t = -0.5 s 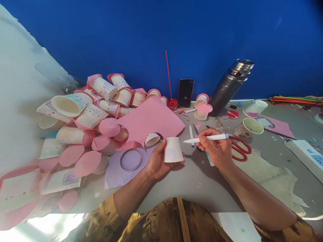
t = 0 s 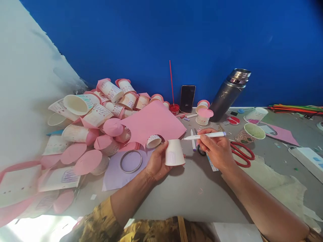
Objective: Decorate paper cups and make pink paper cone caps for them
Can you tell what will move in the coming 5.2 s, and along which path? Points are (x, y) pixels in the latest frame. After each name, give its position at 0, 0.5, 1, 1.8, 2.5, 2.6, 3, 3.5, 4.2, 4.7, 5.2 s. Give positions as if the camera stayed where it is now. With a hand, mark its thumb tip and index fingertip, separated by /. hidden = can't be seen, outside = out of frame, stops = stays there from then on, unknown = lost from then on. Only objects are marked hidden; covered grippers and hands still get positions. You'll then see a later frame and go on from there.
white marker with pale lavender end: (205, 136) (206, 142) (208, 141) (203, 150) (203, 151) (204, 149) (203, 150) (203, 151) (206, 148) (207, 150) (205, 155)
right hand: (199, 135)/(198, 136) (199, 141)/(198, 142) (201, 139)/(199, 139) (195, 149)/(193, 149) (194, 150)/(193, 152) (195, 149)/(194, 149) (195, 148)/(193, 149) (194, 150)/(193, 151) (198, 146)/(196, 149) (197, 148)/(196, 151) (195, 153)/(193, 155)

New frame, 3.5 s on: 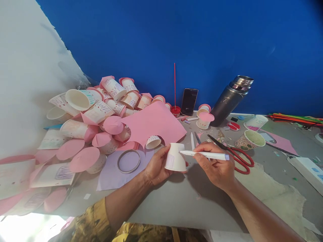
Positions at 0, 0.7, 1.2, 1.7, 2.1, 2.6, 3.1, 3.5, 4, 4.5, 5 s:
white paper cup with purple drawings: (176, 157) (175, 158) (174, 157) (176, 158) (176, 159) (176, 159) (176, 160) (176, 160) (172, 155) (179, 157) (184, 159)
white marker with pale lavender end: (204, 155) (208, 151) (208, 153) (206, 159) (207, 158) (209, 155) (211, 155) (208, 158) (209, 146) (212, 130) (211, 130)
left hand: (171, 144)/(182, 148) (169, 144)/(182, 148) (169, 144)/(184, 147) (170, 144)/(183, 148) (170, 144)/(182, 147) (170, 145)/(182, 146) (170, 144)/(183, 147) (170, 145)/(183, 148) (167, 141)/(179, 145) (175, 148)/(179, 145) (181, 153)/(179, 144)
right hand: (195, 153)/(194, 154) (199, 149)/(197, 152) (199, 151)/(197, 154) (196, 156)/(194, 158) (197, 154)/(196, 158) (199, 152)/(197, 155) (201, 152)/(199, 156) (198, 154)/(196, 158) (201, 144)/(198, 145) (213, 133)/(204, 124) (207, 131)/(202, 126)

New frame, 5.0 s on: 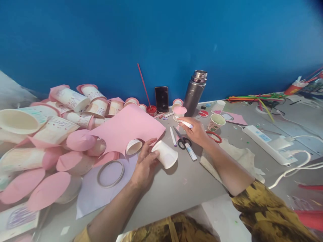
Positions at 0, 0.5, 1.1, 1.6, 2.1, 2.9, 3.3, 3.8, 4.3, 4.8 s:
white paper cup with purple drawings: (165, 155) (163, 147) (176, 152) (159, 142) stops
white marker with pale lavender end: (184, 122) (180, 133) (179, 135) (195, 137) (184, 145) (183, 145) (184, 145) (186, 142) (187, 142) (186, 147)
left hand: (160, 151)/(158, 142) (154, 147)/(155, 140) (172, 164)/(169, 151) (158, 155)/(161, 148) (157, 154)/(160, 148) (158, 154)/(160, 150) (158, 154)/(160, 151) (155, 155)/(162, 149) stops
right hand: (181, 124)/(176, 121) (178, 138)/(173, 136) (175, 138)/(173, 140) (187, 137)/(183, 135) (177, 145)/(174, 145) (176, 145)/(173, 147) (178, 145)/(174, 146) (179, 142)/(176, 144) (181, 142)/(178, 144) (179, 149)/(176, 150)

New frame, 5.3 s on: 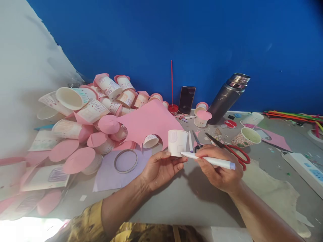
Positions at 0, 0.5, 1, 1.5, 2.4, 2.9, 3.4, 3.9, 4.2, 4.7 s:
white paper cup with purple drawings: (177, 143) (177, 143) (178, 144) (179, 144) (183, 147) (184, 150) (184, 141) (180, 139) (183, 142) (175, 143)
white marker with pale lavender end: (208, 160) (213, 157) (213, 157) (211, 156) (215, 139) (202, 140) (208, 142) (197, 145) (202, 146) (215, 123)
left hand: (173, 154)/(178, 151) (173, 155)/(179, 151) (173, 155)/(179, 152) (173, 156)/(178, 152) (178, 158)/(181, 152) (174, 155)/(176, 147) (179, 156)/(186, 154) (175, 145)/(179, 145) (182, 159)/(168, 129) (173, 154)/(169, 134)
right hand: (199, 157)/(197, 159) (203, 154)/(200, 154) (203, 152)/(200, 156) (203, 152)/(198, 155) (207, 139)/(204, 135) (199, 143)/(192, 139) (201, 139)/(199, 139) (192, 142)/(189, 145) (198, 142)/(195, 146) (215, 134)/(208, 120)

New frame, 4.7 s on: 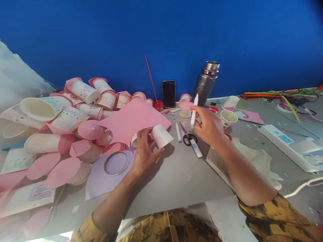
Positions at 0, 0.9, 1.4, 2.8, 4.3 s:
white paper cup with purple drawings: (162, 136) (162, 138) (168, 142) (162, 141) (162, 141)
white marker with pale lavender end: (194, 111) (183, 131) stops
white marker with purple end: (207, 146) (207, 146) hidden (184, 141) (187, 134)
left hand: (162, 147)/(154, 129) (165, 148)/(154, 130) (169, 154)/(162, 130) (163, 153)/(158, 132) (164, 154)/(157, 132)
right hand: (197, 122)/(189, 110) (205, 127)/(204, 129) (194, 132)/(193, 135) (181, 143)/(179, 143) (183, 136)/(182, 140)

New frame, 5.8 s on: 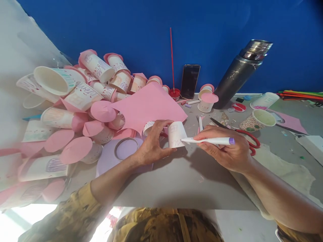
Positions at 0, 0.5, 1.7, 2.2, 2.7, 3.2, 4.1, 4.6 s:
white marker with purple end: (208, 141) (212, 140) (223, 131) (198, 125) (221, 138) (213, 138) (220, 128) (226, 121)
left hand: (176, 149)/(175, 124) (177, 150)/(173, 123) (178, 149)/(170, 121) (182, 157)/(177, 124) (178, 150)/(173, 123) (177, 152)/(174, 125) (178, 149)/(170, 123) (177, 149)/(169, 123)
right hand: (200, 143)/(193, 142) (204, 142)/(198, 143) (219, 129)/(210, 133) (186, 154)/(190, 121) (212, 140)/(204, 135) (203, 141)/(198, 142) (215, 128)/(207, 133) (222, 120)/(209, 122)

